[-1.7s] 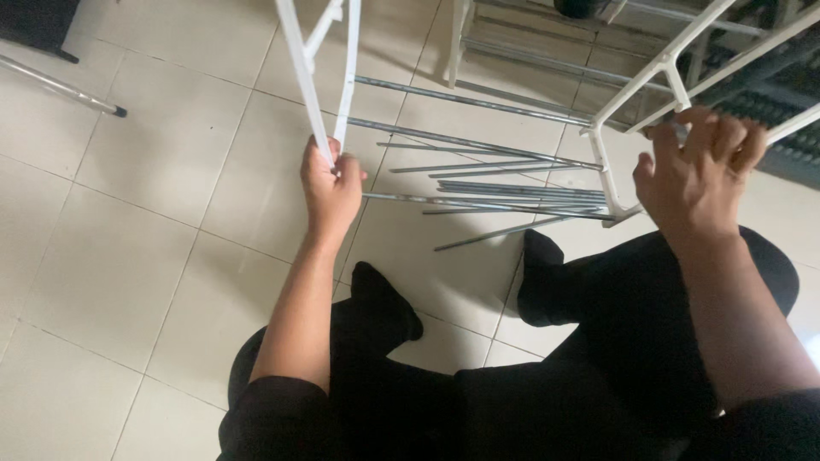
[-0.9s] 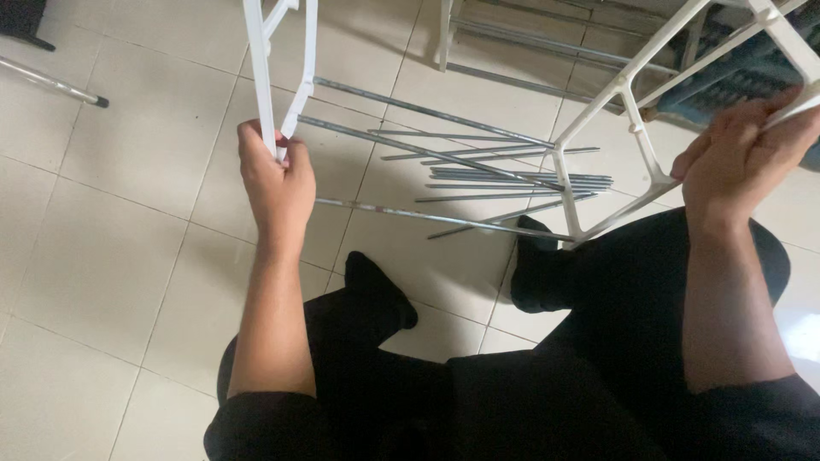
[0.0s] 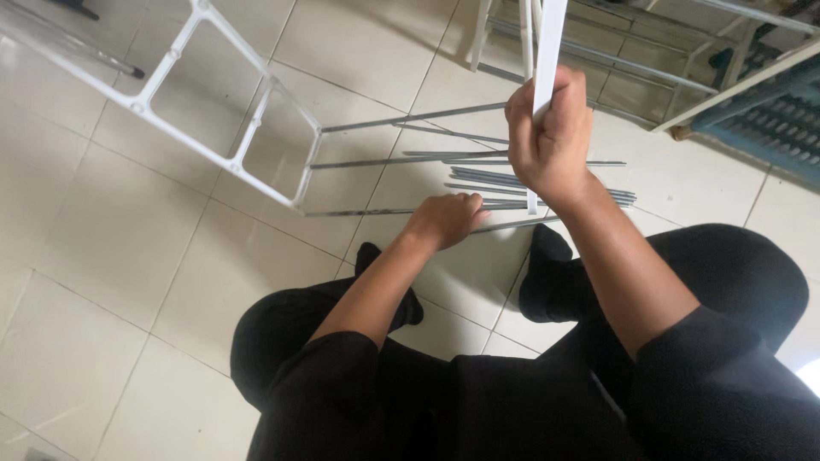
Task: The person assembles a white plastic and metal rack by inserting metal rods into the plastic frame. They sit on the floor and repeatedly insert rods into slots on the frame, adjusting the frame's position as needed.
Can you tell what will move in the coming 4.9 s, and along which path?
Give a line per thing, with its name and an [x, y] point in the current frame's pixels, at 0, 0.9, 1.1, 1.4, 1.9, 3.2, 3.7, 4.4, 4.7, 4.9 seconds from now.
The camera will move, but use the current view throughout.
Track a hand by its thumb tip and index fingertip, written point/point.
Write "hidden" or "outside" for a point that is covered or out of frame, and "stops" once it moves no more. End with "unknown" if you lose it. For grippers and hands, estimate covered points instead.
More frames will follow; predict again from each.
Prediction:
white plastic rack side frame: [186, 90] [276, 131] [283, 141] [277, 148] [266, 150] [235, 168] stops
white plastic rack side frame: [541, 64] [480, 108] [459, 113] [451, 115] [442, 120] [417, 113] [420, 95] [410, 101] stops
gray metal rod: [416, 210] [374, 212] [364, 211] [360, 202] [353, 214] [331, 227] [379, 224] [430, 198] [489, 186] [490, 196]
gray metal rod: [416, 159] [391, 188] [381, 198] [377, 200] [370, 204] hidden [384, 197] stops
gray metal rod: [416, 118] [393, 176] hidden hidden hidden [378, 228] [378, 205] stops
left hand: [488, 213]/[472, 206] [457, 212]/[437, 212] [448, 205]/[434, 203] [433, 207]/[434, 198] [450, 205]/[437, 202] [432, 178]/[412, 191] [431, 178]/[426, 173] [437, 203]/[430, 195] [441, 207]/[428, 206] [437, 212]/[435, 203]
right hand: [525, 88]/[535, 84] [483, 135]/[495, 111] [467, 167]/[479, 138] [457, 188]/[472, 155] [450, 173]/[461, 182] [453, 160]/[460, 164] [455, 142]/[459, 114] [512, 164]/[522, 160] [528, 180]/[535, 170] [502, 197]/[505, 192]

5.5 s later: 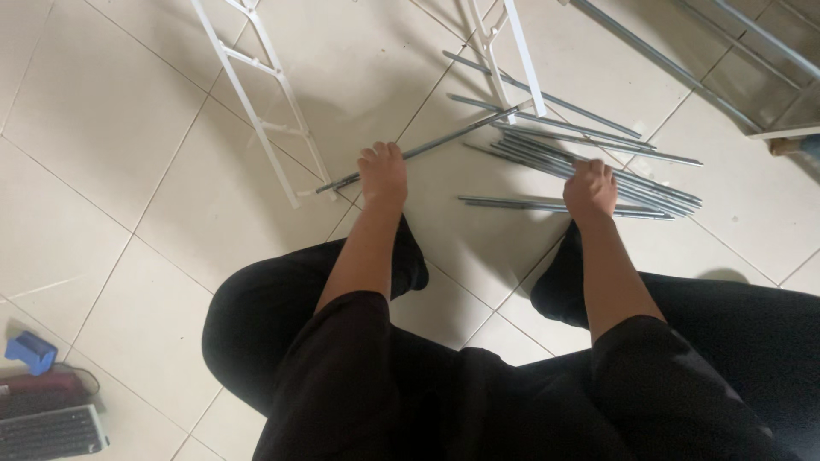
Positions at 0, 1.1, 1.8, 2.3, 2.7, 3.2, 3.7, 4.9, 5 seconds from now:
white plastic rack side frame: [252, 64] [264, 49] [280, 61] [357, 66] [369, 65] [395, 57] [391, 19] outside outside
white plastic rack side frame: [500, 38] [516, 32] [548, 35] [551, 124] [555, 130] [615, 144] [631, 144] [662, 170] [668, 172]
gray metal rod: [420, 149] [407, 102] [468, 143] [530, 213] [541, 226] [572, 237] [564, 225] [544, 218] [545, 218]
gray metal rod: [416, 152] [400, 139] [451, 206] [441, 246] [459, 257] [477, 270] [483, 263] [466, 259] [468, 261]
left hand: [393, 168]/[387, 149] [393, 102]/[382, 89] [333, 122]/[326, 148] [433, 144]/[405, 141] [455, 165]/[421, 162] [457, 168]/[432, 165] [425, 162]/[402, 163] [377, 84]/[364, 119] [373, 84]/[363, 122]
right hand: [574, 174]/[577, 164] [452, 107]/[458, 100] [510, 137]/[519, 116] [433, 187]/[430, 150] [448, 187]/[435, 173] [445, 177]/[435, 175] [414, 181]/[407, 178] [383, 161]/[385, 147] [382, 161]/[386, 146]

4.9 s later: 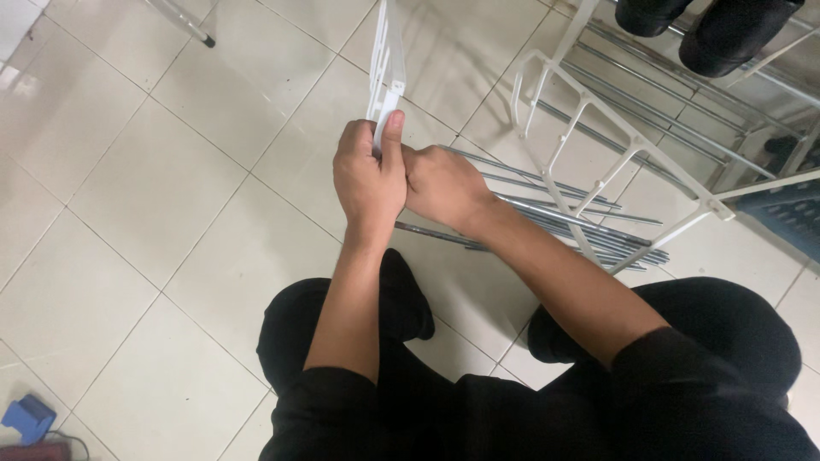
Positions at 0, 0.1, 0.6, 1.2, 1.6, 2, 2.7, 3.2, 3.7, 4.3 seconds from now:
white plastic rack side frame: [386, 70] [387, 72] [383, 89] [396, 70] [407, 73] [410, 68] [376, 80] [334, 90] [379, 81] [275, 87]
white plastic rack side frame: [602, 160] [607, 161] [618, 163] [617, 160] [608, 160] [593, 163] [603, 159] [560, 164] [568, 170] [527, 66]
gray metal rod: [525, 205] [526, 205] [536, 203] [536, 206] [527, 210] [522, 216] [517, 212] [483, 219] [477, 190] [432, 115]
gray metal rod: [468, 242] [470, 244] [481, 248] [495, 251] [494, 251] [480, 248] [477, 255] [430, 252] [460, 256] [437, 182]
left hand: [398, 115]/[386, 144] [396, 115]/[386, 146] [389, 113]/[378, 157] [396, 119]/[382, 151] [404, 132]/[388, 155] [403, 127]/[389, 146] [381, 146]/[369, 165] [335, 113]/[330, 146] [375, 130]/[376, 137] [267, 120]/[292, 115]
right hand: [400, 179]/[401, 170] [398, 179]/[401, 169] [401, 177]/[402, 168] [401, 176]/[387, 175] [395, 174]/[404, 194] [404, 171]/[405, 169] [381, 194]/[384, 199] [352, 185]/[377, 207] [430, 181]/[436, 143] [614, 143]/[642, 100]

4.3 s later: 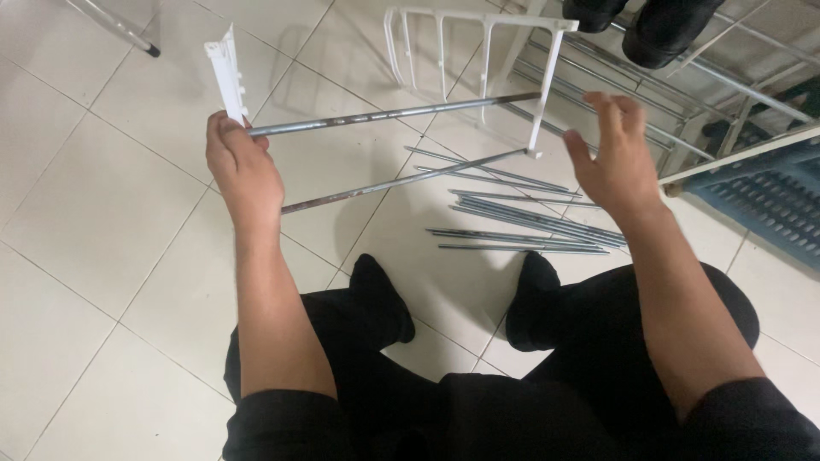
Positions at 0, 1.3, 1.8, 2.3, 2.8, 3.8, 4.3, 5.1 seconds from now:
white plastic rack side frame: [231, 87] [258, 148] [257, 134] [252, 137] [257, 153] [265, 142] [262, 125] [271, 124]
white plastic rack side frame: [484, 64] [513, 78] [508, 90] [494, 73] [481, 77] [445, 99] [440, 98] [460, 107]
gray metal rod: [395, 114] [393, 180] [378, 189] [366, 204] [356, 222] [333, 243] [348, 245] [536, 170]
gray metal rod: [404, 181] [403, 230] [396, 231] [393, 233] [391, 239] [390, 218] [380, 209] [394, 202]
left hand: [223, 122]/[250, 116] [470, 185]/[454, 144] [487, 172]/[472, 164] [499, 178]/[464, 185] [476, 175]/[452, 183] [418, 187]/[414, 185] [426, 196]/[425, 193] [456, 194]/[446, 190]
right hand: [570, 137]/[593, 96] [544, 129]/[533, 134] [523, 119]/[519, 138] [504, 131]/[499, 145] [495, 135]/[494, 143] [465, 168]/[477, 161] [472, 184]/[476, 146] [581, 166]/[592, 155]

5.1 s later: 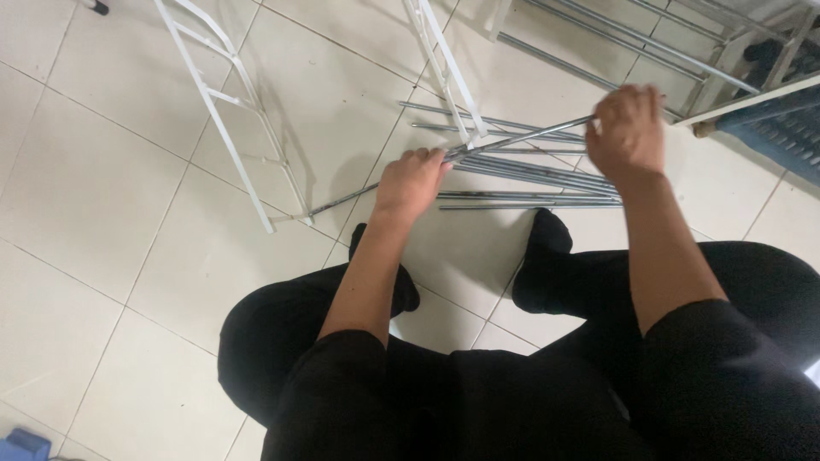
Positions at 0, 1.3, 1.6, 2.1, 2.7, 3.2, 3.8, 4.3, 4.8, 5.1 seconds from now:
white plastic rack side frame: [231, 100] [231, 100] [231, 100] [213, 104] [183, 141] [221, 103] [258, 90] [274, 85] stops
white plastic rack side frame: [442, 61] [442, 61] [442, 61] [417, 81] [424, 85] [486, 69] [518, 54] stops
gray metal rod: [538, 133] [527, 177] [510, 196] stops
gray metal rod: [382, 184] [382, 184] [382, 184] [361, 170] [349, 182] [367, 168] [404, 160] [432, 156] [449, 159] [447, 159]
left hand: [447, 167]/[437, 162] [415, 197]/[414, 185] [412, 194]/[411, 180] [414, 190]/[412, 175] [350, 191]/[320, 198] [250, 187]/[192, 183] [270, 159]/[261, 153] [289, 140]/[285, 156] [287, 138]/[278, 138] [299, 122]/[299, 157]
right hand: [590, 125]/[604, 111] [532, 181]/[532, 173] [508, 167]/[515, 144] [441, 129]/[454, 124] [473, 76]/[472, 82] [558, 39]/[543, 47] [604, 43]/[645, 26] [360, 195]/[346, 157] [339, 185]/[324, 172] [334, 189]/[320, 178]

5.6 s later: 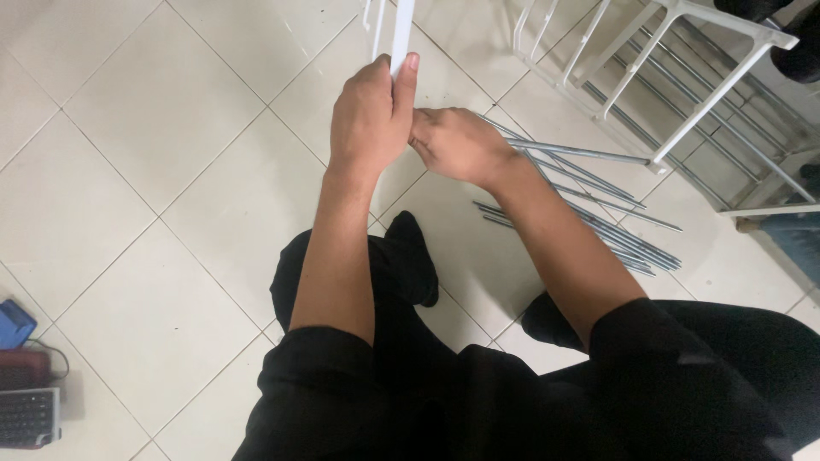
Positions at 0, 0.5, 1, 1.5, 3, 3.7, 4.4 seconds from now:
white plastic rack side frame: [395, 32] [411, 38] [397, 33] [420, 37] [462, 50] [520, 51] [407, 70]
white plastic rack side frame: [641, 58] [632, 71] [638, 65] [627, 62] [509, 75] stops
gray metal rod: [528, 145] [530, 155] [533, 143] [539, 144] [548, 90] stops
left hand: [412, 59]/[390, 100] [421, 79]/[395, 107] [425, 90]/[406, 89] [426, 118]/[418, 92] [495, 132]/[487, 111] [531, 167]/[544, 144] [372, 130]/[359, 106]
right hand: [414, 138]/[405, 133] [410, 136]/[408, 146] [416, 133]/[418, 110] [432, 135]/[423, 130] [542, 100]/[554, 70] [659, 108]/[648, 91] [484, 121]/[484, 99]

